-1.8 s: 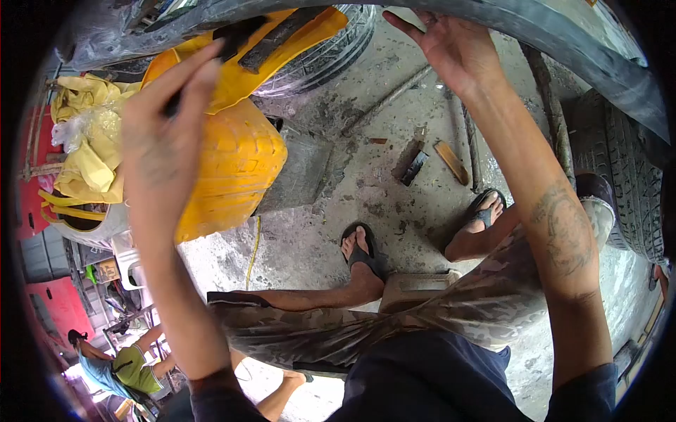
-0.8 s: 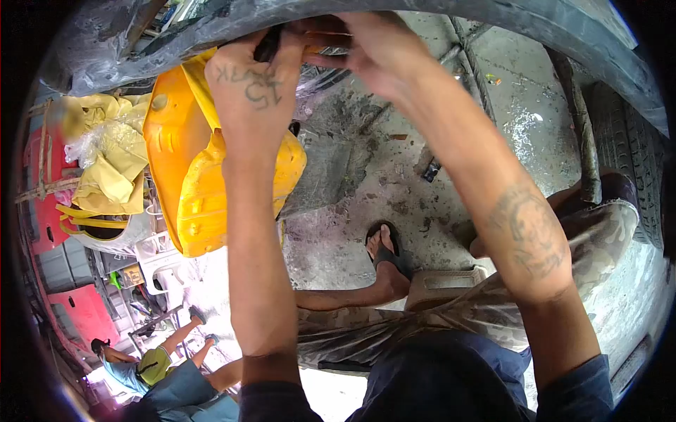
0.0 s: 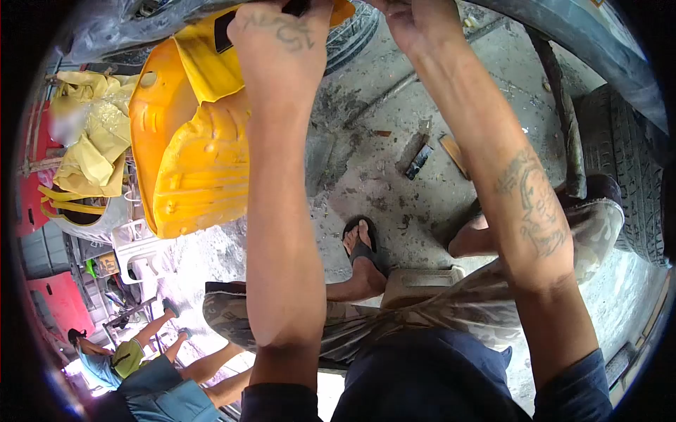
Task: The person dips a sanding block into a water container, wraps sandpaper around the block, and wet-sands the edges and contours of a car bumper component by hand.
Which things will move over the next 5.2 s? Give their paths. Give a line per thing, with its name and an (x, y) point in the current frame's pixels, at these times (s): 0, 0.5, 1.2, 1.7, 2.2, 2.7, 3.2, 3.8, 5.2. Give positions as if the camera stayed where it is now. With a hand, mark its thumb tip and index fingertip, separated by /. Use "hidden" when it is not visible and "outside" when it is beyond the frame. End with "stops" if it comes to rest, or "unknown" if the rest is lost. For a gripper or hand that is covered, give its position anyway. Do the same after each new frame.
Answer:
dark sanding block wrapped in sandpaper: (296, 6) (257, 13) (273, 13) (268, 16) (256, 13) (248, 18) (257, 17) (273, 20) (298, 19)
long dark grey car bumper: (502, 6) (485, 1) outside outside outside outside outside outside outside
left hand: (296, 8)/(283, 12) outside (278, 9)/(267, 8) (285, 14)/(271, 25) (280, 3)/(275, 15) (267, 1)/(268, 6) (262, 9)/(249, 12) (278, 9)/(265, 9) (314, 4)/outside

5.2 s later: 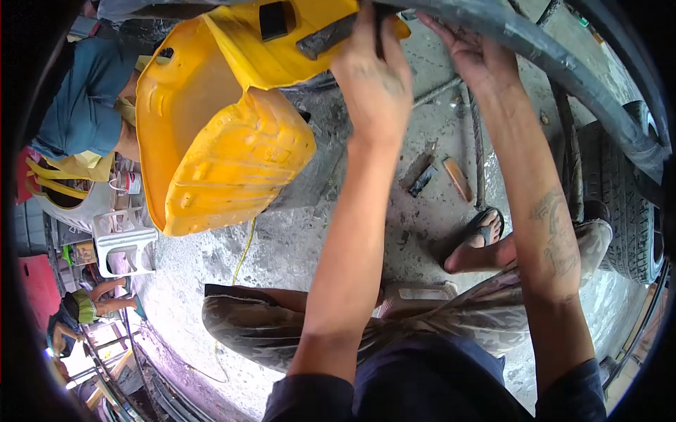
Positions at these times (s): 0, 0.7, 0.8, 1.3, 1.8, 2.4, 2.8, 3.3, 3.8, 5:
dark sanding block wrapped in sandpaper: (379, 30) (214, 108) (146, 110) (153, 130) (395, 28) (382, 132) (373, 188) (382, 194) (376, 194) (373, 192)
long dark grey car bumper: (481, 15) (479, 17) (490, 19) (490, 19) (504, 23) outside outside outside outside outside
left hand: (400, 21)/(389, 6) (216, 128)/(203, 95) (139, 125)/(137, 108) (143, 139)/(143, 122) (420, 34)/(408, 12) (435, 62)/(429, 52) (371, 202)/(369, 172) (378, 206)/(376, 177) (374, 206)/(371, 177) (377, 200)/(373, 173)
right hand: (474, 4)/(467, 3) (481, 11)/(473, 6) (481, 24)/(464, 19) (602, 129)/(603, 78) (573, 84)/(562, 40) (574, 97)/(555, 35) (577, 97)/(563, 32) (575, 99)/(562, 36) (572, 96)/(560, 36) (578, 95)/(568, 31)

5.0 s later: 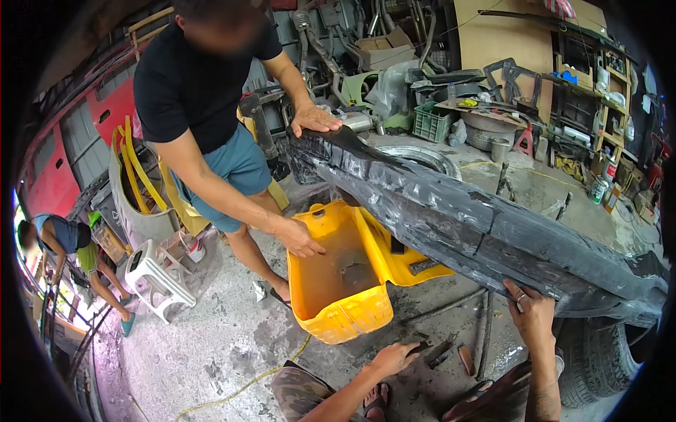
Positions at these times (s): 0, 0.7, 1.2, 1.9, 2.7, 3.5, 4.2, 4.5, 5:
dark sanding block wrapped in sandpaper: (416, 349) (419, 348) (424, 349) (419, 349) (416, 353) (412, 333) (407, 309) (436, 355) (425, 351)
long dark grey car bumper: (486, 232) (488, 229) (508, 247) (513, 244) (496, 247) stops
left hand: (418, 353)/(419, 340) (420, 354)/(420, 341) (420, 356)/(419, 345) (416, 356)/(416, 345) (417, 357)/(419, 344) (326, 282)/(329, 276) (389, 313)/(397, 300) (436, 362)/(434, 348) (426, 355)/(421, 348)
right hand: (514, 299)/(510, 279) (623, 303)/(636, 269) unknown

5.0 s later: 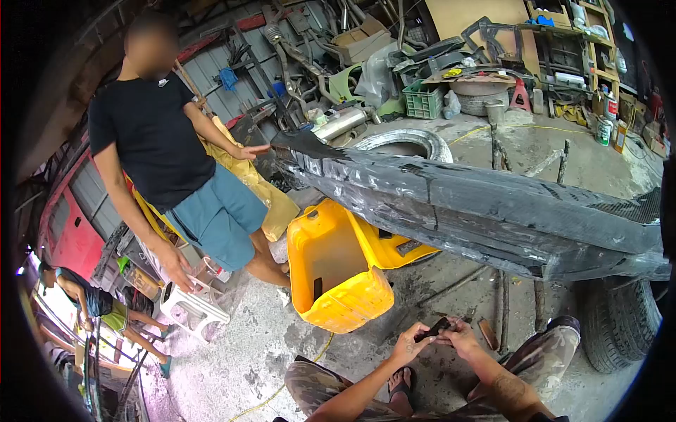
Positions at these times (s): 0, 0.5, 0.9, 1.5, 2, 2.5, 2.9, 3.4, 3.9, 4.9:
dark sanding block wrapped in sandpaper: (433, 330) (427, 332) (422, 334) (423, 332) (422, 331) (421, 333) (424, 331) (432, 328) (330, 265) (400, 297)
left hand: (433, 335)/(427, 328) (424, 332)/(422, 330) (297, 198)/(298, 167) (292, 173)/(304, 141) (291, 154)/(314, 129) (278, 167)/(297, 136) (282, 177)/(291, 144) (435, 334)/(433, 323) (325, 273)/(327, 279) (392, 297)/(390, 294)
right hand: (441, 329)/(443, 317) (434, 329)/(435, 316) (434, 327)/(437, 314) (433, 326)/(437, 312) (433, 326)/(435, 312) (432, 326)/(434, 313) (435, 324)/(438, 312) (440, 326)/(440, 314) (427, 316)/(430, 290) (442, 295)/(422, 305)

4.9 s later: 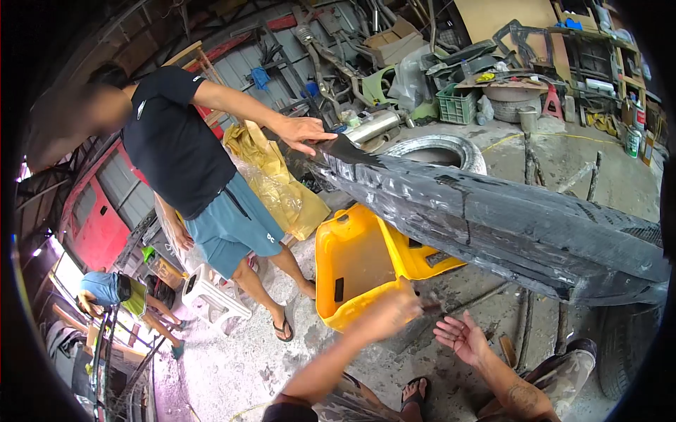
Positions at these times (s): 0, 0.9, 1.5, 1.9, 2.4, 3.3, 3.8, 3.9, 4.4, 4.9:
dark sanding block wrapped in sandpaper: (425, 309) (453, 328) (453, 334) (456, 332) (454, 329) (460, 320) (450, 334) (455, 331) (447, 335) (435, 339)
long dark grey car bumper: (491, 227) (491, 227) (491, 227) (491, 227) (491, 227) (491, 227) (491, 227) (491, 227) (575, 219) (583, 229)
left hand: (417, 309)/(415, 305) (450, 328)/(452, 331) (453, 335)/(447, 334) (454, 332)/(448, 329) (452, 330)/(448, 322) (458, 328)/(457, 318) (450, 340)/(449, 330) (454, 338)/(453, 329) (443, 342)/(443, 333) (436, 344)/(431, 336)
right hand: (467, 309)/(446, 317) (466, 323)/(470, 310) (464, 325)/(468, 316) (466, 331)/(471, 315) (464, 328)/(467, 312) (468, 313)/(473, 301) unknown

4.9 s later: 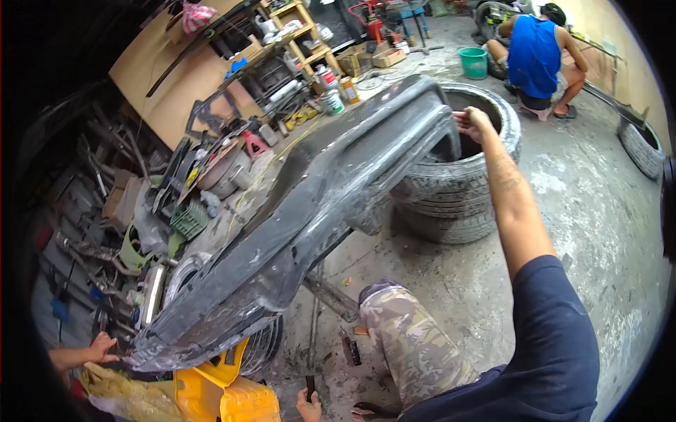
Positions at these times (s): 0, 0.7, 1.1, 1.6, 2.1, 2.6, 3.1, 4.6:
dark sanding block wrapped in sandpaper: (311, 387) (228, 405) (226, 401) (193, 394) (275, 370) (271, 369) (273, 362) (274, 368)
long dark grey car bumper: (283, 237) (209, 312) stops
left hand: (314, 389)/(306, 388) (235, 410)/(223, 404) (230, 405)/(223, 398) (196, 400)/(189, 392) (280, 372)/(270, 367) (275, 372)/(270, 369) (272, 364)/(272, 363) (273, 373)/(283, 369)
right hand: (463, 107)/(450, 109) (304, 306)/(314, 319) (286, 361)/(292, 364) (259, 351)/(263, 349) (274, 362)/(271, 353) (270, 361)/(270, 350) (272, 356)/(270, 344) (270, 350)/(267, 345)

